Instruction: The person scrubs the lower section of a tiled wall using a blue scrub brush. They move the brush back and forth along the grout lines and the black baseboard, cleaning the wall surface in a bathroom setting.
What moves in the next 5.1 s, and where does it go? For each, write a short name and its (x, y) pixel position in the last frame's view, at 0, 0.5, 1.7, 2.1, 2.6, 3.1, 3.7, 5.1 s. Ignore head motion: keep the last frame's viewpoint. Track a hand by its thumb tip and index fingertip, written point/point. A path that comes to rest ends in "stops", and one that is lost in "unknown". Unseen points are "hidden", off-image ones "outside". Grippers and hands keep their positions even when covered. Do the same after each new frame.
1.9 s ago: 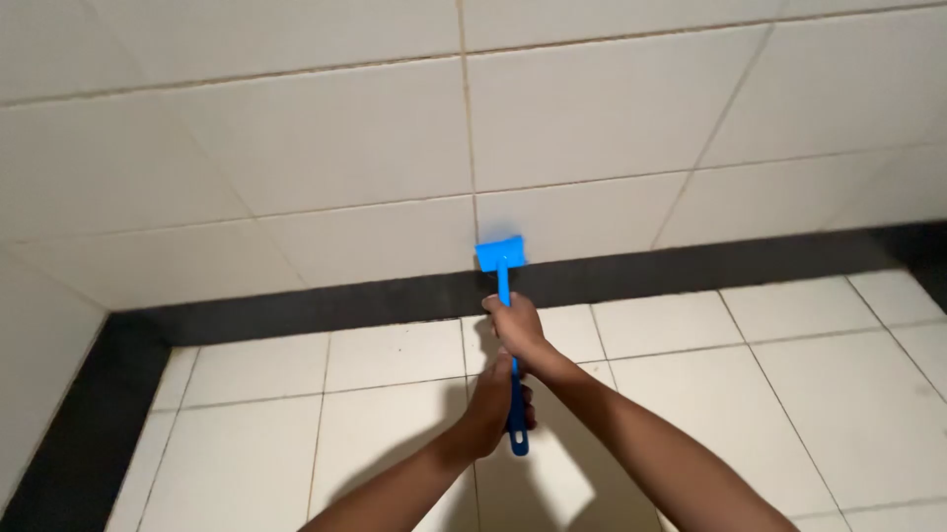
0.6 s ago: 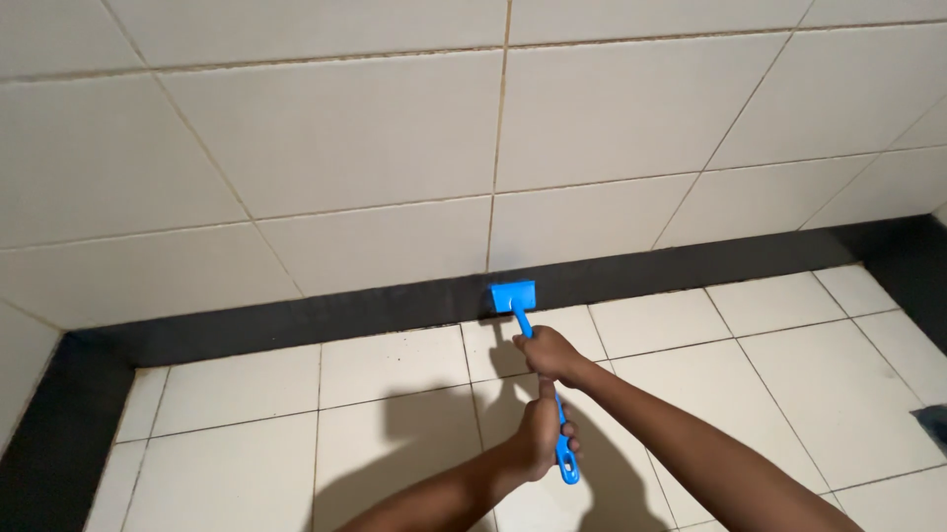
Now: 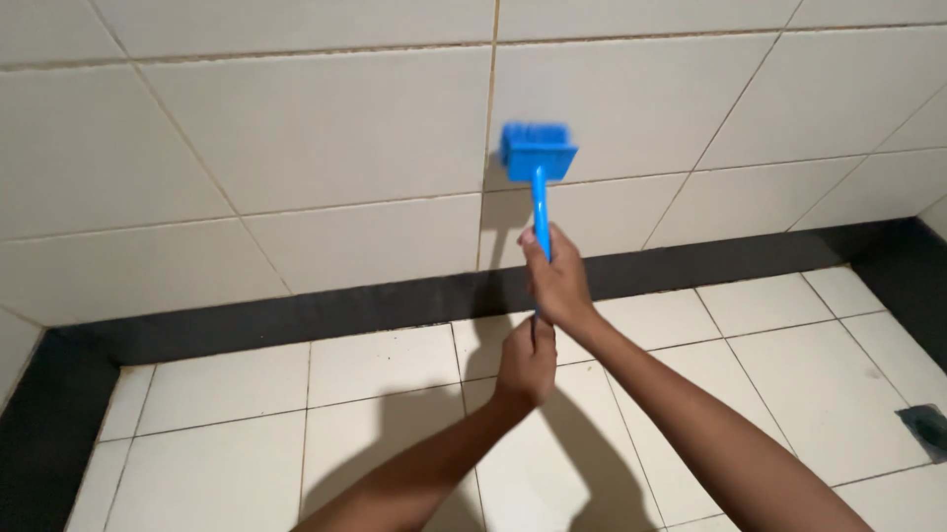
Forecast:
blue scrub brush: (542, 219) (529, 300) (551, 251) (535, 306) (544, 270) (532, 265) (525, 277) (532, 246)
left hand: (540, 316)/(548, 337) (550, 359)/(564, 395) (557, 336)/(549, 360) (556, 362)/(574, 401) (551, 352)/(556, 381) (546, 348)/(556, 386) (539, 349)/(554, 391) (542, 334)/(554, 360)
right hand: (524, 235)/(523, 249) (520, 313)/(525, 325) (535, 270)/(533, 277) (525, 315)/(531, 326) (531, 287)/(532, 291) (521, 288)/(521, 292) (513, 296)/(517, 303) (518, 275)/(516, 263)

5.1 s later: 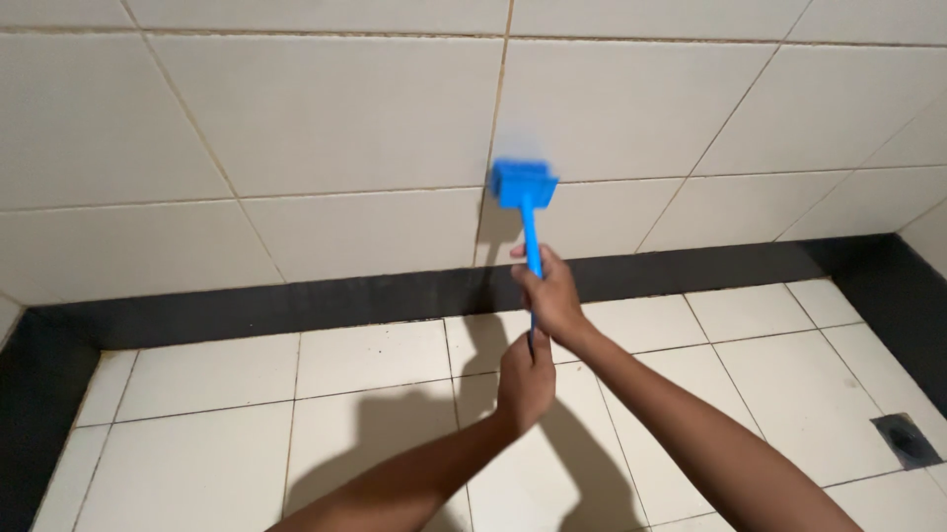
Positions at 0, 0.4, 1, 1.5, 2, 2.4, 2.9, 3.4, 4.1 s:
blue scrub brush: (531, 241) (531, 275) (544, 275) (595, 269) (562, 298) (557, 292) (555, 288) (544, 289) (577, 273)
left hand: (537, 329)/(547, 355) (545, 347)/(560, 383) (565, 347)/(583, 377) (641, 338)/(647, 357) (588, 360)/(610, 373) (573, 355)/(583, 368) (565, 340)/(586, 380) (567, 357)/(582, 379) (590, 335)/(615, 362)
right hand: (516, 269)/(514, 257) (521, 296)/(519, 289) (536, 296)/(536, 296) (592, 293)/(597, 289) (563, 322)/(564, 322) (549, 310)/(548, 316) (540, 302)/(538, 317) (535, 302)/(538, 319) (563, 291)/(563, 300)

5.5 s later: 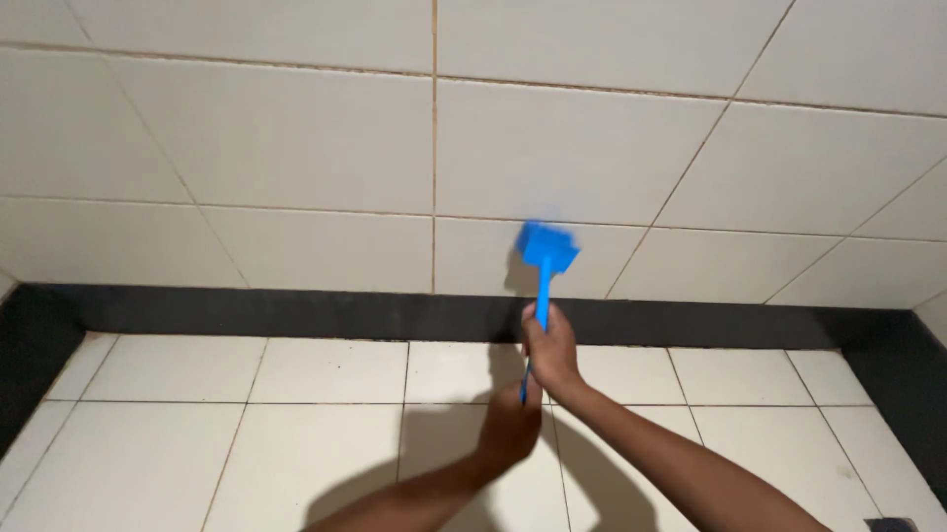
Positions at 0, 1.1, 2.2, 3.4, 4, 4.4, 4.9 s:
blue scrub brush: (543, 296) (559, 307) (569, 312) (573, 290) (597, 290) (547, 300) (578, 300)
left hand: (534, 379)/(535, 403) (550, 389)/(550, 414) (558, 385)/(553, 424) (539, 362)/(528, 365) (553, 368)/(535, 370) (501, 378)/(486, 376) (531, 367)/(511, 368)
right hand: (527, 315)/(526, 317) (545, 326)/(542, 328) (553, 327)/(546, 330) (550, 296)/(542, 304) (571, 297)/(562, 306) (517, 312)/(513, 329) (551, 308)/(544, 314)

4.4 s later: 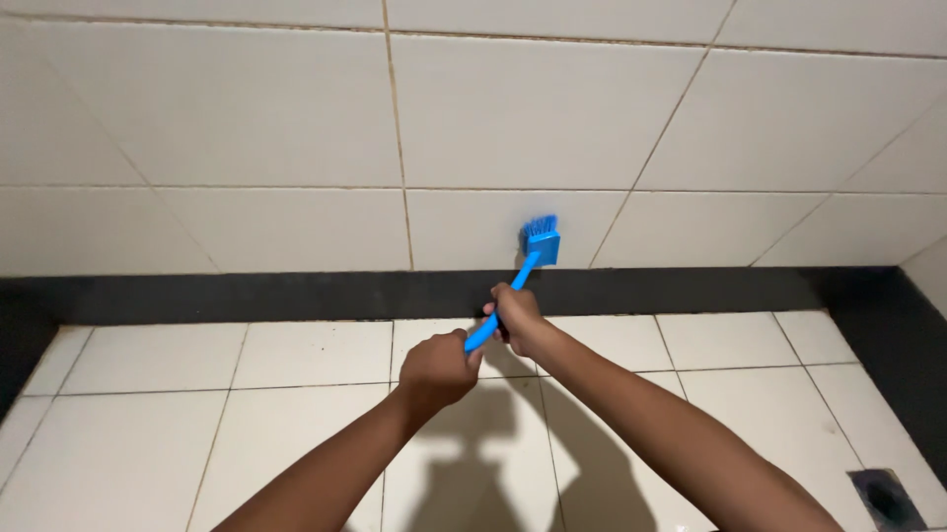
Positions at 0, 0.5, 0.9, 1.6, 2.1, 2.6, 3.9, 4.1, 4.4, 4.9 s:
blue scrub brush: (524, 273) (556, 271) (528, 282) (522, 291) (556, 270) (517, 270) (527, 238) (546, 166) (513, 209) (502, 159)
left hand: (478, 355)/(463, 354) (508, 343)/(489, 345) (480, 356)/(460, 352) (473, 356)/(455, 356) (511, 338)/(496, 344) (464, 342)/(445, 342) (538, 339)/(530, 368) (537, 292)/(533, 310) (523, 325)/(519, 342) (515, 280)/(514, 284)
right hand: (495, 287)/(492, 305) (530, 281)/(524, 288) (498, 296)/(495, 309) (495, 302)/(494, 312) (526, 281)/(528, 287) (487, 284)/(491, 277) (521, 245)/(505, 242) (540, 185)/(514, 167) (505, 222)/(483, 228) (489, 189)/(470, 178)

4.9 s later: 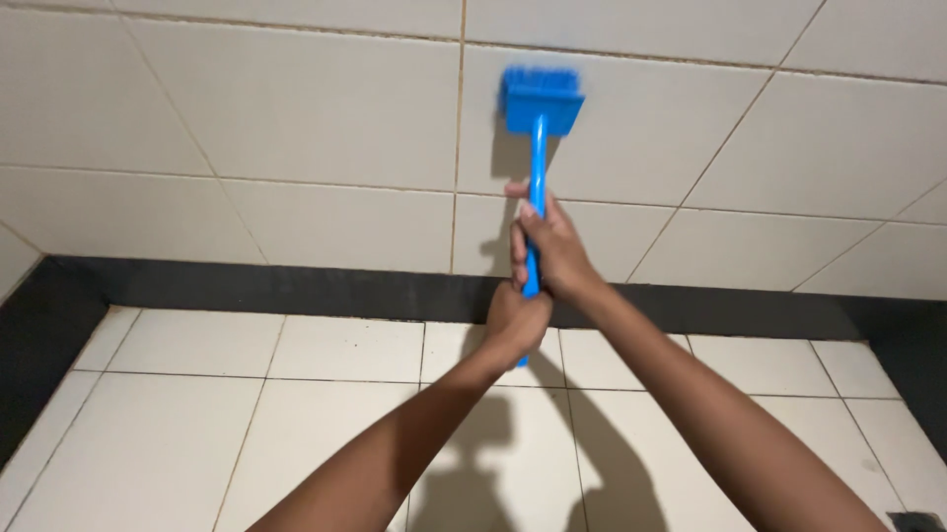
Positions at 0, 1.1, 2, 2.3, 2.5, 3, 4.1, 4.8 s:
blue scrub brush: (539, 177) (519, 159) (630, 232) (651, 243) (650, 246) (631, 237) (583, 112) (578, 130)
left hand: (543, 295)/(541, 299) (527, 280)/(520, 288) (647, 332)/(634, 345) (688, 342)/(675, 354) (708, 348)/(706, 363) (656, 343)/(644, 356) (551, 242)/(568, 279) (566, 257)/(584, 283)
right hand: (526, 205)/(507, 193) (501, 186)/(487, 188) (616, 250)/(600, 257) (638, 263)/(623, 268) (643, 268)/(634, 271) (619, 259)/(611, 261) (577, 156)/(581, 116) (582, 171)/(581, 131)

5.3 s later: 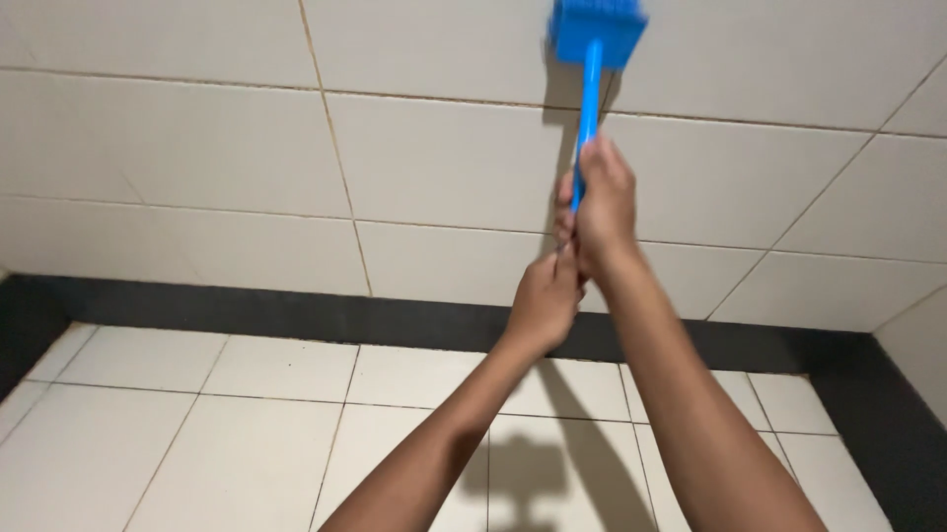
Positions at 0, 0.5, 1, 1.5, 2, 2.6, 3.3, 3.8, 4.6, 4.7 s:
blue scrub brush: (589, 111) (578, 112) (519, 153) (499, 138) (499, 77) (460, 73) (424, 125) (482, 118) (534, 138) (576, 124)
left hand: (569, 244)/(579, 285) (559, 247)/(560, 285) (517, 286)/(530, 300) (497, 273)/(507, 292) (507, 223)/(527, 264) (483, 218)/(510, 254) (468, 241)/(501, 273) (519, 248)/(546, 278) (542, 274)/(557, 300) (547, 263)/(556, 291)
right hand: (589, 139)/(577, 142) (582, 142)/(571, 164) (512, 186)/(504, 166) (491, 173)/(479, 169) (498, 102)/(485, 117) (462, 101)/(450, 91) (424, 148)/(429, 157) (476, 145)/(475, 150) (536, 168)/(523, 162) (577, 157)/(559, 154)

